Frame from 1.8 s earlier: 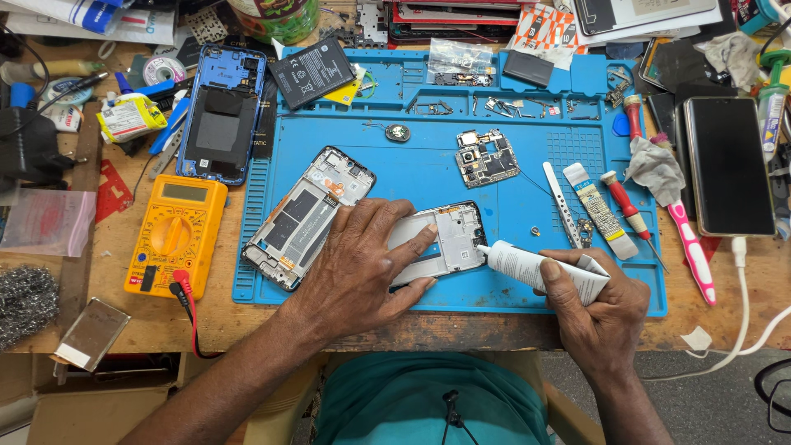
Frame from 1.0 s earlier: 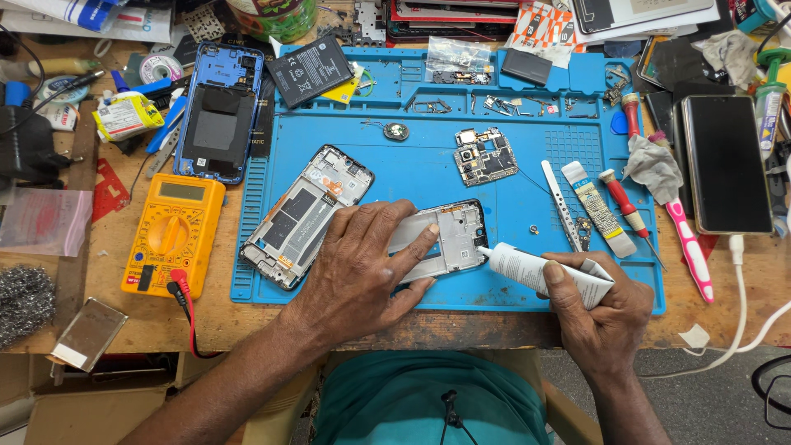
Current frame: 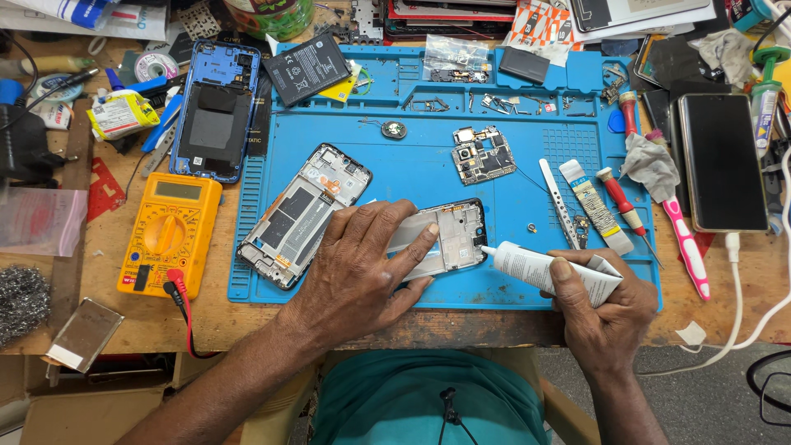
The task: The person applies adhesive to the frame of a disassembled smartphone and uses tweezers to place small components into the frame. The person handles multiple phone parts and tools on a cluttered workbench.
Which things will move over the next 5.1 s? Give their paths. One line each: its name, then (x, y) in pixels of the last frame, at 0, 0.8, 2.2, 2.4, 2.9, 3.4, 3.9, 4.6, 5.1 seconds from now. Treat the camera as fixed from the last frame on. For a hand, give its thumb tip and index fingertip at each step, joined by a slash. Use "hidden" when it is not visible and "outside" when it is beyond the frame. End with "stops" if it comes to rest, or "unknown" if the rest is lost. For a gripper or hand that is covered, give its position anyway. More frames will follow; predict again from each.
white adhesive tube: (552, 272) (556, 272) (600, 300) (662, 296) (551, 264) (545, 261) stops
silver phone frame with central slot: (414, 245) (414, 245) (407, 261) (410, 268) (414, 255) stops
left hand: (425, 285)/(430, 232) (425, 283)/(429, 232) (459, 298)/(475, 213) (416, 249)/(401, 157) (434, 287)/(430, 203) (433, 288)/(425, 204) stops
right hand: (559, 264)/(556, 259) (562, 262)/(560, 257) (628, 293)/(602, 302) (695, 292)/(681, 299) (558, 254)/(557, 248) (551, 254)/(548, 250) stops

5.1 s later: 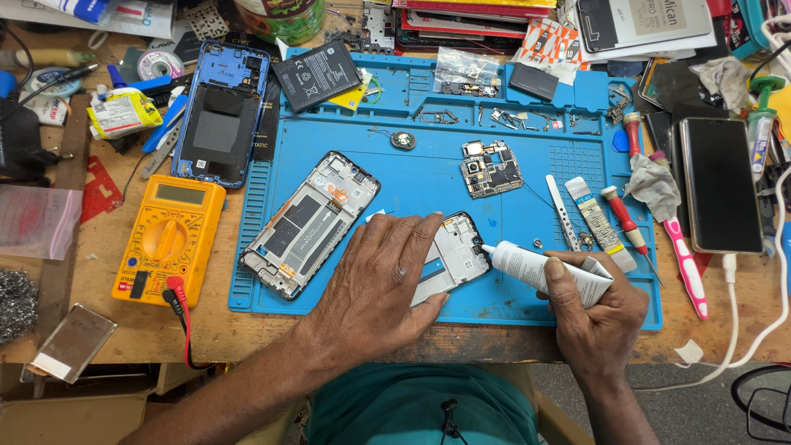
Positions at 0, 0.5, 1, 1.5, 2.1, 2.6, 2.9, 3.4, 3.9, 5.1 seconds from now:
white adhesive tube: (548, 273) (547, 273) (548, 272) (545, 277) (544, 284) (545, 284) (545, 285) (549, 286) (551, 288) (564, 281)
left hand: (441, 299)/(434, 216) (443, 300)/(436, 218) (442, 301)/(436, 217) (445, 308)/(428, 256) (446, 301)/(424, 271) (444, 305)/(423, 272) (443, 302)/(426, 271) (441, 298)/(426, 274) (438, 295)/(429, 270) (450, 304)/(452, 253)
right hand: (552, 267)/(552, 262) (552, 267)/(551, 262) (554, 268)/(553, 262) (550, 270)/(551, 262) (547, 282)/(552, 273) (549, 282)/(553, 274) (549, 282)/(554, 274) (552, 283)/(558, 275) (554, 285)/(559, 279) (575, 270)/(570, 265)

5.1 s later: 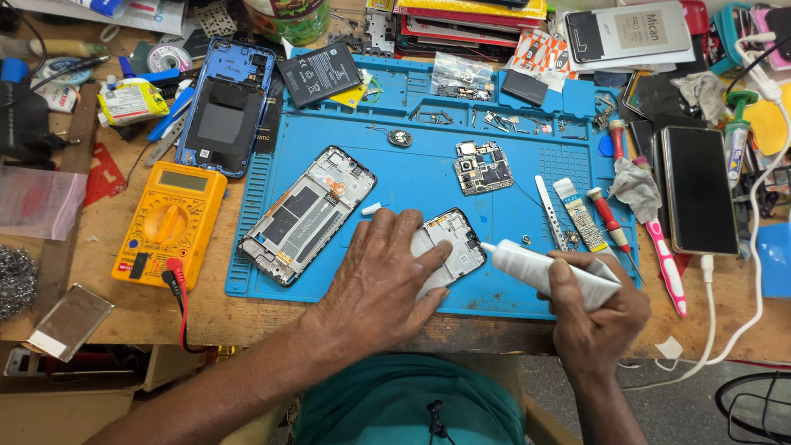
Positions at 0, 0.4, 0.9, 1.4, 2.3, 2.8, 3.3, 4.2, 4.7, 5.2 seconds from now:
white adhesive tube: (551, 274) (538, 272) (539, 273) (537, 274) (540, 273) (532, 276) (622, 282) (376, 271) (267, 344) outside
small white tube cap: (371, 209) (371, 209) (371, 209) (371, 209) (371, 209) (371, 209) (371, 209) (371, 209) (389, 239) (408, 272)
left hand: (442, 295)/(445, 246) (438, 296)/(445, 247) (437, 293)/(447, 247) (435, 292)/(446, 246) (436, 289)/(447, 246) (434, 288)/(445, 246) (439, 291)/(442, 243) (353, 273)/(374, 236) (248, 350)/(278, 311) outside
right hand: (561, 263)/(557, 260) (547, 264)/(547, 259) (544, 264)/(545, 257) (544, 265)/(544, 260) (546, 264)/(547, 260) (536, 268)/(540, 263) (654, 281)/(632, 290) (597, 310)/(607, 275) (377, 210)/(352, 201) (550, 300)/(546, 283)

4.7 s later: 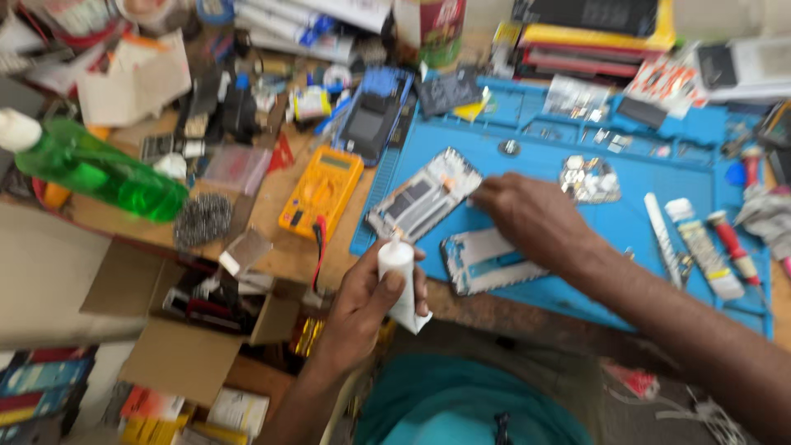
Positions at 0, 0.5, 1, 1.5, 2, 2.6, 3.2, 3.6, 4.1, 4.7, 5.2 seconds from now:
white adhesive tube: (400, 282) (165, 320) (468, 330) (472, 331) (471, 332) (474, 333) (478, 357) (490, 372) (422, 126) (412, 134) (412, 134)
small white tube cap: (500, 241) (514, 268) (529, 298) (523, 302) (521, 302) (524, 304) (518, 353) (520, 376) (447, 116) (455, 125) (455, 125)
silver phone frame with central slot: (501, 257) (501, 257) (501, 257) (501, 257) (501, 257) (501, 257) (501, 257) (501, 257) (501, 257) (529, 260) (521, 258)
left hand: (390, 278)/(410, 264) (230, 321)/(241, 289) (490, 346)/(485, 313) (495, 347)/(487, 315) (494, 348)/(485, 315) (499, 351)/(488, 317) (488, 390)/(480, 354) (494, 398)/(484, 362) (451, 140)/(440, 113) (527, 293)/(523, 227) (453, 227)/(437, 164)
right hand: (495, 209)/(474, 200) (654, 293)/(651, 278) (542, 305)/(531, 293) (535, 309)/(526, 296) (533, 309)/(524, 298) (534, 311)/(526, 300) (530, 368)/(533, 341) (538, 389)/(544, 375) (674, 269)/(675, 254) (676, 258)/(678, 241) (613, 225)/(617, 208)

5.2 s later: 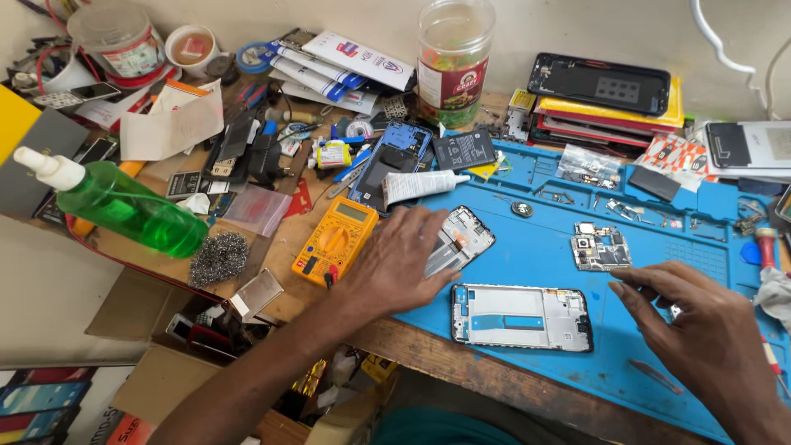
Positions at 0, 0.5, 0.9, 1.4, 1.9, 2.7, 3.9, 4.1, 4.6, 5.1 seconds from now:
phone display assembly with orange flex cable: (442, 248) (429, 224) (425, 220) (441, 230) (454, 238) stops
tiny dark phone component: hidden (467, 226) (467, 228) (532, 253) (618, 324) (608, 328) (615, 332) (615, 334) (620, 321) (584, 323)
left hand: (457, 280)/(444, 217) (429, 245)/(415, 195) (428, 234)/(413, 192) (449, 250)/(432, 198) (597, 334)/(594, 330) (583, 321)/(579, 330) (601, 337)/(596, 339) (603, 338)/(597, 335) (557, 347)/(568, 309) (553, 360)/(559, 330)
right hand: (617, 290)/(619, 273) (563, 267)/(559, 253) (480, 231)/(470, 223) (544, 263)/(543, 254) (618, 346)/(623, 338) (614, 340)/(626, 322) (621, 343)/(621, 320) (621, 342)/(614, 323) (628, 339)/(625, 320) (597, 343)/(590, 325)

